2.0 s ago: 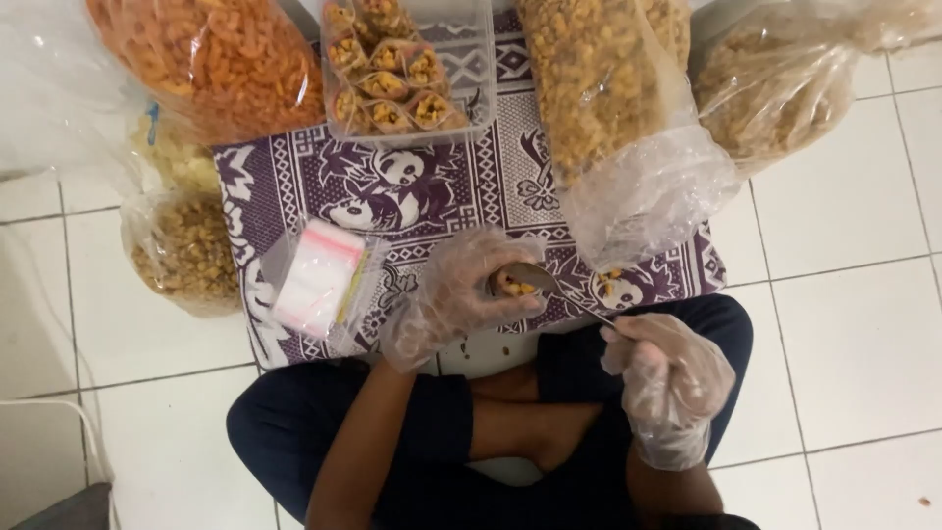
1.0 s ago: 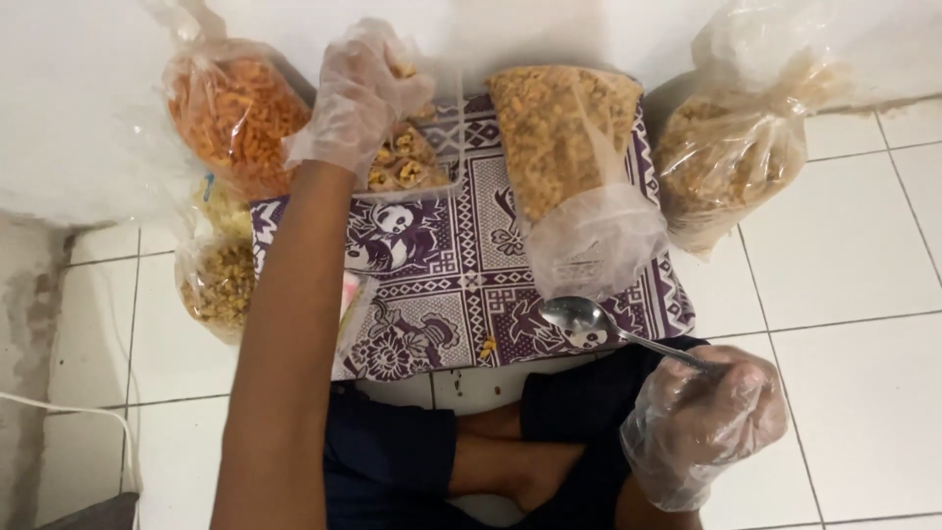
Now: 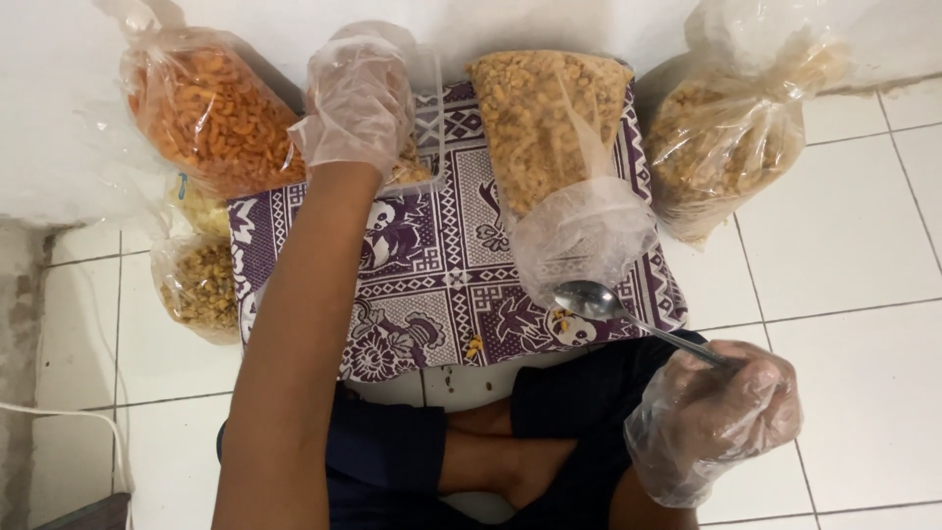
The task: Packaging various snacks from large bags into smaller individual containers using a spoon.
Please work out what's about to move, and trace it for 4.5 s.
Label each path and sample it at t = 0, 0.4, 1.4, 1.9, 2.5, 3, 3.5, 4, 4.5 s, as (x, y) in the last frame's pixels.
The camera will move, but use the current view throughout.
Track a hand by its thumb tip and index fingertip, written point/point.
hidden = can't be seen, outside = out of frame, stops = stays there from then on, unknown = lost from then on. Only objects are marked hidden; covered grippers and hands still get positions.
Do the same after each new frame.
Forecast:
metal spoon: (636, 321) (650, 319) (567, 320) (562, 314) (563, 311) (578, 284) (557, 307) (519, 312) (519, 312)
small clear zip pouch: hidden hidden hidden hidden (307, 293) (212, 306) (299, 346) (366, 363) (438, 365)
left hand: (320, 78)/(340, 60) (339, 102)/(405, 105) (291, 364)/(276, 306) (249, 326)/(270, 306) (293, 314)/(302, 309) (202, 311)/(178, 259) (304, 352)/(281, 301) (393, 359)/(374, 301) (453, 382)/(432, 298)
right hand: (721, 349)/(766, 366) (727, 350)/(780, 365) (655, 315)/(637, 305) (649, 300)/(626, 302) (648, 303)/(629, 300) (626, 291)/(615, 273) (559, 319)/(573, 283) (507, 378)/(522, 329) (453, 410)/(466, 321)

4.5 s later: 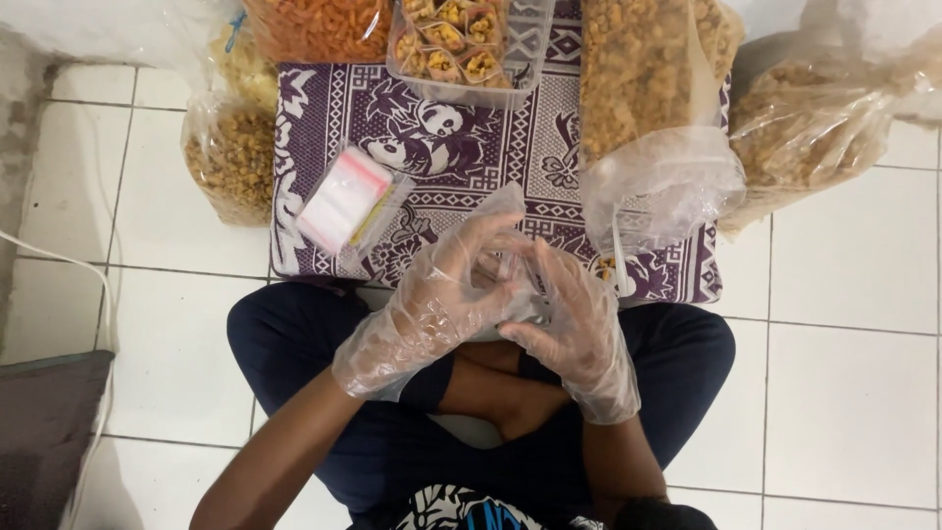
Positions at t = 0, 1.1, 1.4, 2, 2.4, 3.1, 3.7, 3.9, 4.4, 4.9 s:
small clear zip pouch: (509, 275) (497, 285) (493, 280) (508, 286) (513, 286) (529, 269) (523, 278) (524, 273) (522, 278) (525, 282)
left hand: (532, 291)/(531, 202) (538, 329)/(506, 223) (530, 317)/(486, 219) (538, 293)/(531, 239) (553, 328)/(544, 230) (543, 308)/(549, 235) (554, 316)/(557, 233) (555, 314)/(558, 235) (548, 312)/(550, 245) (559, 312)/(560, 242)
right hand: (501, 327)/(543, 239) (505, 327)/(515, 248) (507, 323)/(531, 240) (508, 322)/(518, 285) (536, 312)/(527, 283) (550, 297)/(554, 269) (530, 302)/(526, 252) (533, 301)/(531, 250) (550, 304)/(534, 262) (551, 306)/(541, 257)

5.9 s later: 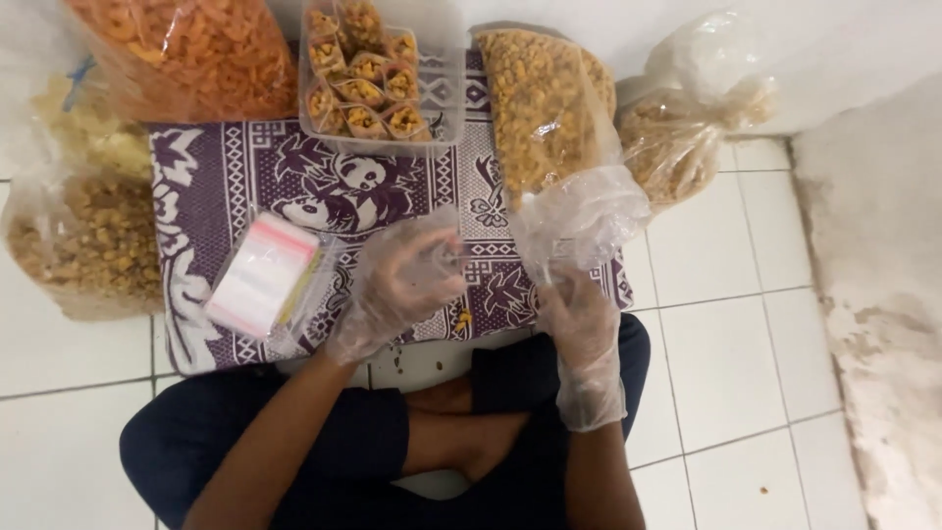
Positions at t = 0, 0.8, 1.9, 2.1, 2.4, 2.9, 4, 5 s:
metal spoon: (546, 269) (580, 252) (601, 269) (594, 272) (591, 282) (584, 285) (551, 319) (536, 305)
small clear zip pouch: (439, 265) (440, 283) (464, 295) (464, 296) (464, 297) (465, 296) (471, 306) (474, 299)
left hand: (476, 282)/(461, 237) (481, 296)/(462, 254) (501, 306)/(485, 264) (501, 312)/(486, 259) (499, 309)/(480, 260) (508, 310)/(489, 260) (492, 314)/(500, 326) (483, 304)/(497, 316)
right hand: (537, 289)/(549, 276) (606, 264)/(593, 255) (635, 286)/(613, 275) (633, 287)/(613, 277) (635, 302)/(615, 291) (631, 306)/(614, 296) (615, 331)/(591, 326) (568, 299)/(543, 299)

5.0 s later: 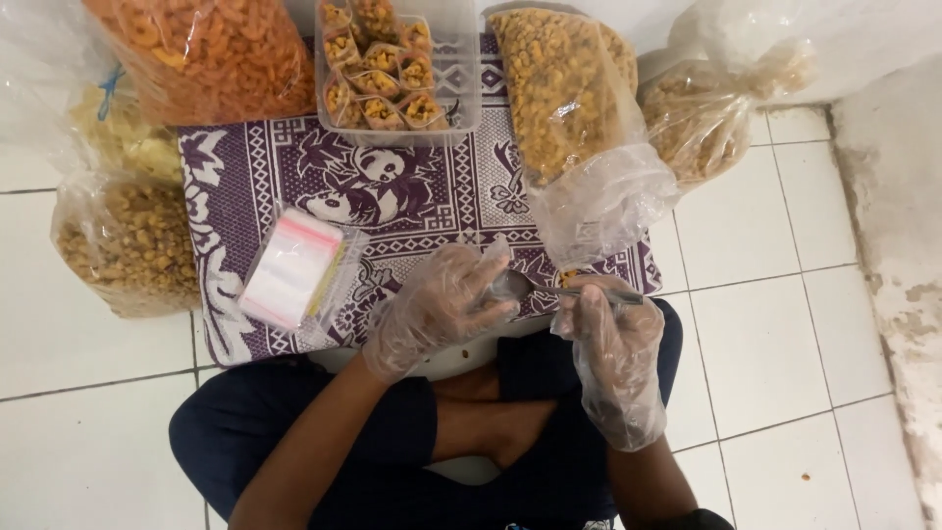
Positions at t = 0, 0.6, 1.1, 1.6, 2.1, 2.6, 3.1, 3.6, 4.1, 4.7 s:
metal spoon: (559, 291) (599, 295) (613, 253) (611, 263) (605, 289) (586, 307) (642, 238) (603, 247) (624, 264) (628, 290)
left hand: (506, 291)/(520, 303) (510, 291)/(517, 293) (502, 294)/(521, 306) (506, 294)/(521, 305) (507, 285)/(515, 286) (505, 277)/(503, 283) (512, 295)/(510, 282) (506, 284)/(516, 288) (509, 288)/(514, 294) (520, 312)/(518, 291)
right hand: (593, 285)/(566, 285) (661, 306)/(632, 293) (630, 264)/(610, 255) (659, 274)/(635, 266) (667, 298)/(638, 300) (629, 321)/(635, 353) (674, 256)/(656, 244) (634, 250)/(616, 239) (671, 279)/(648, 268) (689, 301)/(661, 298)

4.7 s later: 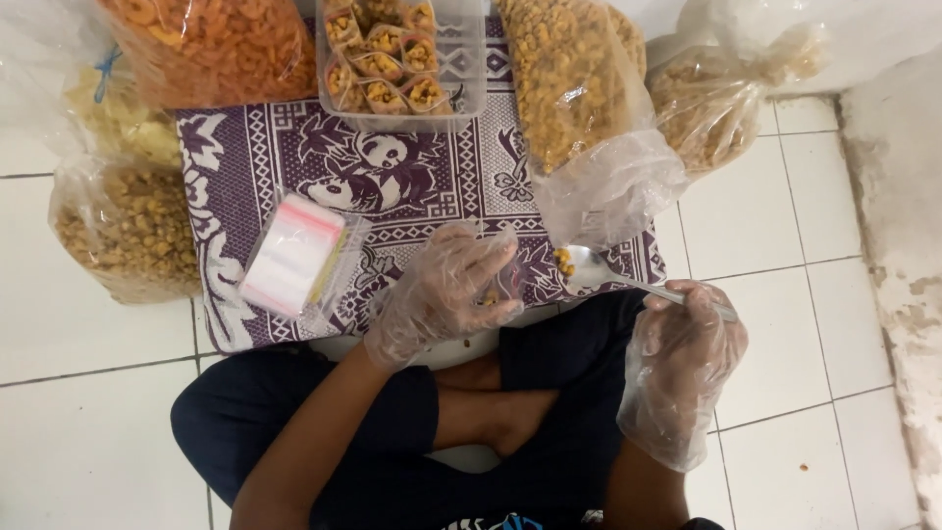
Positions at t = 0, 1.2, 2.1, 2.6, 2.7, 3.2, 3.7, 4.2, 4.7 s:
metal spoon: (633, 283) (670, 276) (608, 199) (609, 200) (611, 202) (619, 207) (629, 223) (650, 239) (641, 239)
small clear zip pouch: (497, 286) (496, 277) (488, 260) stops
left hand: (523, 304)/(521, 283) (506, 272)/(519, 295) (513, 280)/(503, 247) (519, 280)/(504, 240) (513, 282)/(506, 242) (513, 284)/(504, 236) (515, 282)/(504, 235) (504, 267)/(519, 278) (506, 271)/(520, 280)
right hand: (694, 294)/(666, 291) (719, 298)/(694, 286) (621, 190)/(601, 196) (634, 200)/(612, 193) (634, 202)/(614, 193) (646, 210)/(625, 203) (660, 233)/(636, 220) (687, 250)/(664, 241) (672, 245)/(648, 240)

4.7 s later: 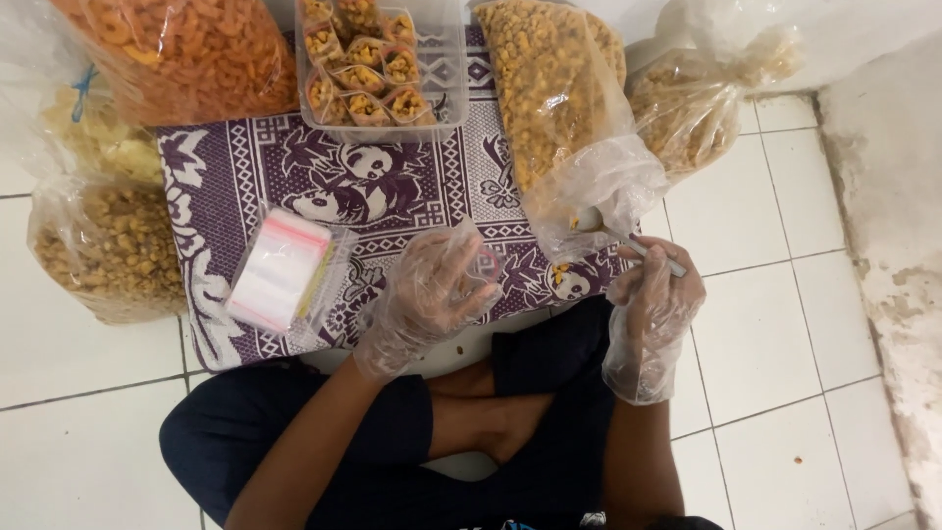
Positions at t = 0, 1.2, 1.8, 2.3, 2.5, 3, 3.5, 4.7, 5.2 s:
metal spoon: (627, 241) (602, 264) (614, 258) (605, 258) (614, 259) (634, 266) (593, 300) (563, 303) (652, 286)
small clear zip pouch: (480, 268) (481, 269) (483, 270) (481, 270) (482, 269) (485, 280) (486, 287) (482, 281) (467, 273)
left hand: (494, 279)/(506, 289) (499, 286)/(500, 268) (500, 287)/(501, 267) (501, 289)/(499, 260) (509, 292)/(496, 245) (509, 296)/(503, 250) (495, 285)/(506, 293) (487, 278)/(515, 302) (490, 252)/(489, 288)
right hand: (657, 246)/(634, 242) (632, 267)/(611, 260) (637, 265)/(619, 261) (644, 262)/(616, 259) (650, 266)/(624, 259) (681, 284)/(663, 276) (661, 302)/(633, 302) (617, 329)/(593, 317) (706, 308)/(677, 300)

